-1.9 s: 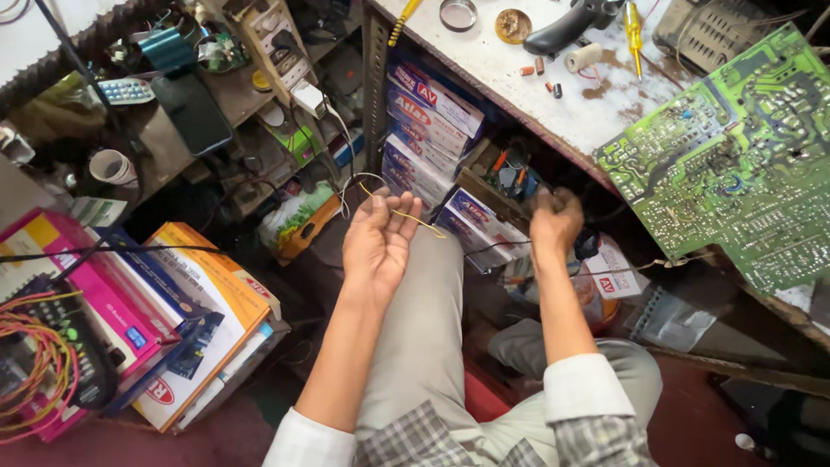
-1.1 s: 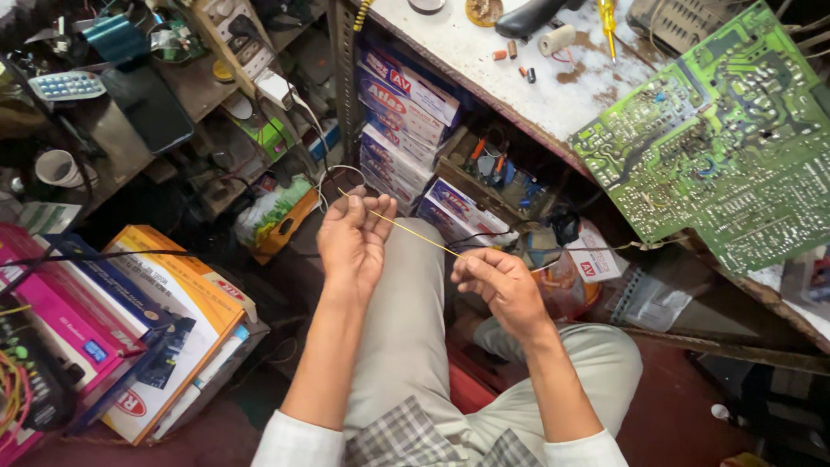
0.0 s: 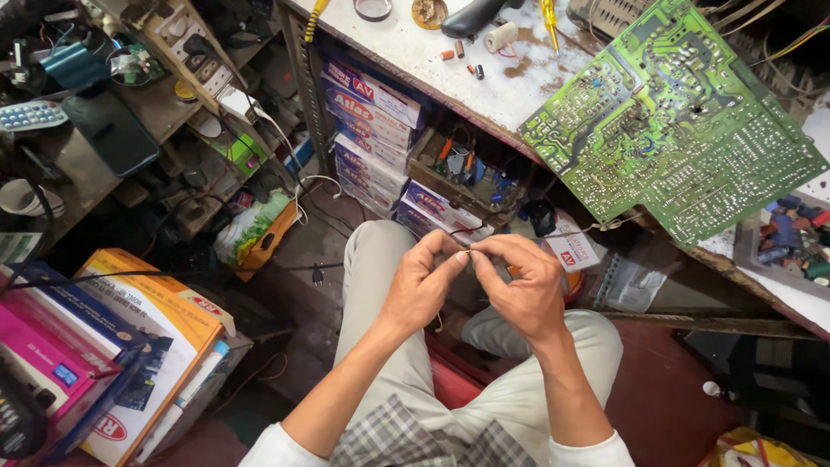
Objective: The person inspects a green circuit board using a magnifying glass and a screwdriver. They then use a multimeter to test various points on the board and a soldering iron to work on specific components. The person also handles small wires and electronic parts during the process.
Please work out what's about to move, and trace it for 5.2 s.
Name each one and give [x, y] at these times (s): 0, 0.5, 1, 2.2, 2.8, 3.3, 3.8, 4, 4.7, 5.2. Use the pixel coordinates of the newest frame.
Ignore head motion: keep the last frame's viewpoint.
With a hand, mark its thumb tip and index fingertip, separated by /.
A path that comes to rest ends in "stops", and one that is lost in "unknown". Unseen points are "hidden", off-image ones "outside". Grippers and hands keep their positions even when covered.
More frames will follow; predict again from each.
yellow-handled soldering iron: [320, 5] [320, 5] outside [497, 16] [459, 113] [461, 109] [499, 135] [495, 157] [509, 174] [706, 290]
thin yellow wire: [464, 252] [455, 233] hidden hidden [410, 74] [412, 74] hidden hidden hidden [551, 215]
left hand: [464, 255]/[462, 260] [442, 243]/[439, 237] [319, 218]/[316, 215] [405, 71]/[403, 66] [408, 74]/[409, 70] [408, 75]/[408, 69] [406, 76]/[404, 78] [400, 77]/[400, 81] [386, 106]/[390, 113] [542, 215]/[539, 214]
right hand: [477, 255]/[480, 245] [471, 230]/[466, 223] [308, 28]/outside [533, 74]/[514, 50] [466, 152]/[470, 137] [470, 147]/[471, 135] [522, 162]/[512, 157] [520, 175]/[499, 172] [530, 194]/[509, 188] [708, 313]/[685, 298]

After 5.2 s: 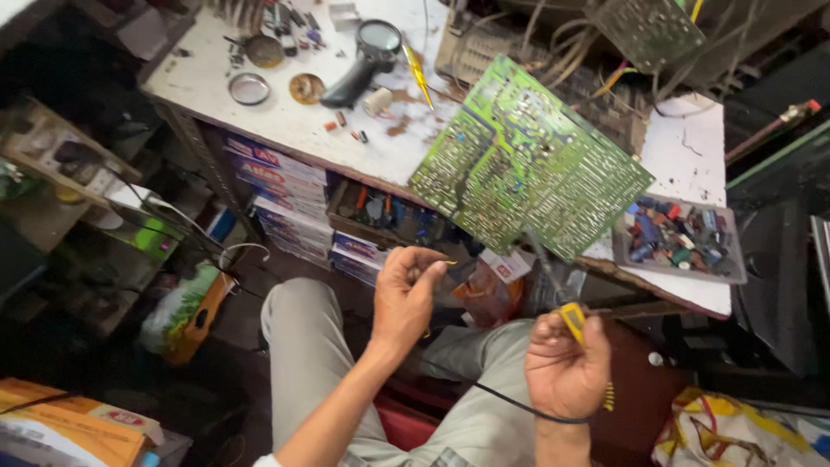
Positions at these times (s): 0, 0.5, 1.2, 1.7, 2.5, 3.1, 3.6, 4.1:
yellow-handled soldering iron: [572, 317] [627, 352] [627, 351] [585, 323] [582, 315] [583, 315] [598, 319] [620, 340]
thin yellow wire: [449, 263] [522, 252] [522, 252] hidden hidden hidden hidden hidden
left hand: [441, 265]/[439, 263] [509, 254]/[502, 262] stops
right hand: [599, 325]/[578, 315] [656, 367]/[632, 354] [653, 366]/[634, 355] [596, 331]/[593, 317] [593, 322]/[588, 307] [596, 320]/[589, 308] [617, 327]/[611, 315] [644, 352]/[636, 339]

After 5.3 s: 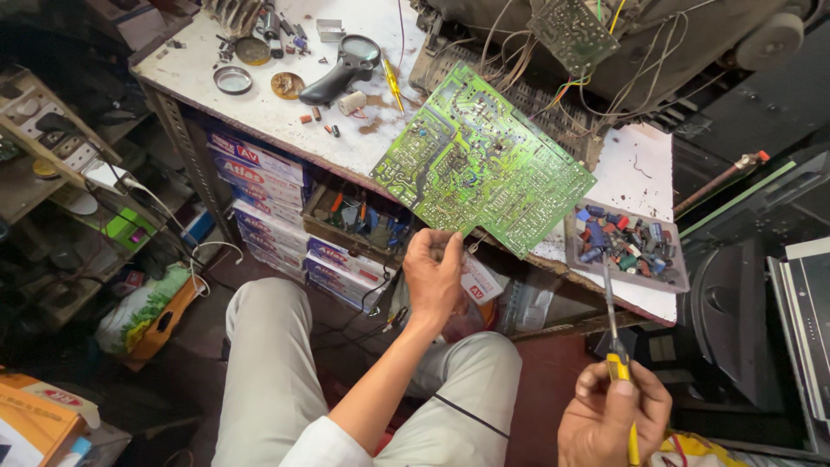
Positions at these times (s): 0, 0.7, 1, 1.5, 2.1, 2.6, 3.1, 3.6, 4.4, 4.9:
yellow-handled soldering iron: [617, 366] [631, 351] [652, 357] [643, 267] [616, 282] [575, 340] [589, 293] [687, 307] [417, 232] [456, 207]
thin yellow wire: hidden hidden hidden hidden [488, 246] [472, 268] [472, 247] hidden hidden hidden
left hand: [457, 235]/[451, 240] [520, 233]/[522, 231] [573, 170]/[574, 167] [564, 235]/[563, 228] [561, 277]/[563, 272] [517, 334]/[528, 330] [539, 300]/[543, 291] [506, 258]/[519, 251] [369, 219]/[368, 222] [281, 85]/[286, 38]
right hand: [624, 383]/[628, 375] [644, 381]/[641, 356] [666, 385]/[661, 363] [601, 267]/[627, 256] [578, 288]/[595, 282] [529, 344]/[558, 343] [537, 291]/[565, 293] [626, 291]/[654, 299] [375, 233]/[391, 230] [413, 211]/[432, 209]

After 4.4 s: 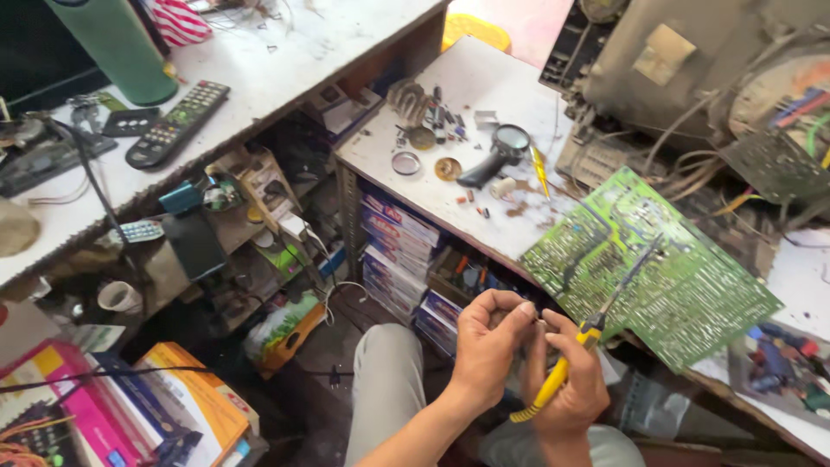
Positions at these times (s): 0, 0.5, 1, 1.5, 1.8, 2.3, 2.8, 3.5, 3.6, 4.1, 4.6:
yellow-handled soldering iron: [585, 339] [631, 321] [637, 323] [632, 329] [630, 330] [650, 344] [728, 395] [805, 457] outside outside outside
thin yellow wire: hidden hidden [578, 306] [574, 311] [577, 315] [585, 320] [620, 362] hidden hidden hidden hidden
small round tin of brown flux: [447, 167] [453, 163] [536, 283] [556, 318] [559, 324] [429, 186] [457, 163] stops
left hand: [526, 309]/[523, 311] [446, 165]/[459, 127] [541, 304]/[523, 238] [556, 342]/[542, 265] [557, 346]/[551, 269] [442, 197]/[416, 162] [454, 174]/[454, 136] [698, 352]/[696, 349] [695, 344]/[693, 339] [718, 365]/[712, 354] [721, 366]/[711, 359]
right hand: [537, 329]/[558, 332] [577, 313]/[604, 318] [579, 317]/[609, 318] [580, 325]/[599, 320] [578, 327]/[600, 324] [594, 336]/[625, 343] [641, 357]/[674, 363] outside/[780, 442] outside outside outside

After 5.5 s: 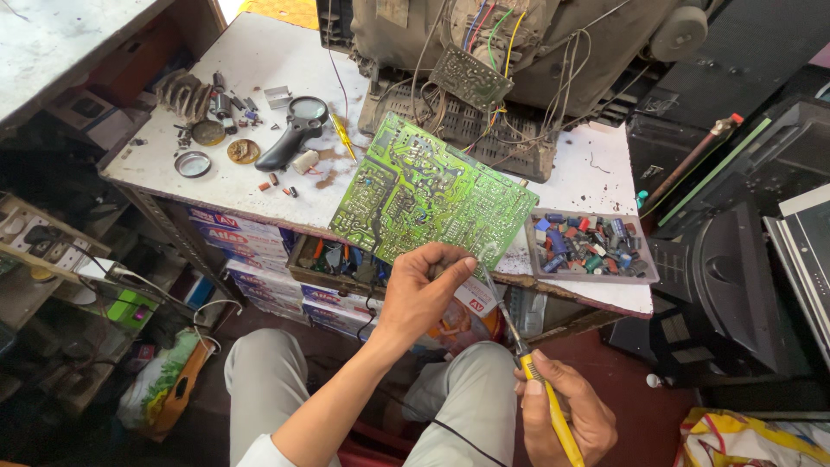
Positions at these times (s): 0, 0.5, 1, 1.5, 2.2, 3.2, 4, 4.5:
yellow-handled soldering iron: [529, 365] [566, 370] [581, 356] [596, 358] [588, 354] [587, 352] [583, 355] [581, 356]
left hand: [471, 263]/[471, 264] [472, 258]/[472, 265] [492, 195]/[495, 192] [499, 186]/[500, 181] stops
right hand: [535, 381]/[540, 355] [575, 386]/[578, 364] [588, 375]/[586, 351] [605, 372]/[608, 351] [594, 367]/[595, 346] [591, 363]/[587, 344] [593, 370]/[590, 350] [596, 364]/[584, 351]

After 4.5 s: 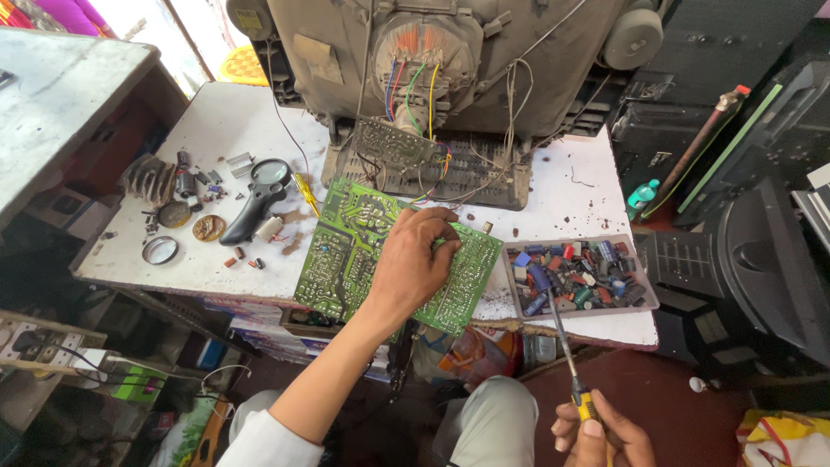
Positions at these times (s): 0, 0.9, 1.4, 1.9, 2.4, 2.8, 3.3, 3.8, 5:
yellow-handled soldering iron: [585, 405] [584, 405] [578, 402] [575, 401] [563, 380] [532, 336] [519, 327] [516, 326] [529, 329]
left hand: [453, 244]/[452, 242] [457, 251]/[456, 247] [459, 255]/[456, 246] [461, 255]/[457, 246] [462, 259]/[455, 252] stops
right hand: [602, 414]/[588, 397] [591, 411]/[571, 407] [583, 409]/[564, 406] [584, 410]/[565, 405] [574, 401]/[573, 376] [541, 351]/[543, 326] [527, 338]/[529, 312] [523, 336]/[526, 310] [536, 339]/[539, 316]

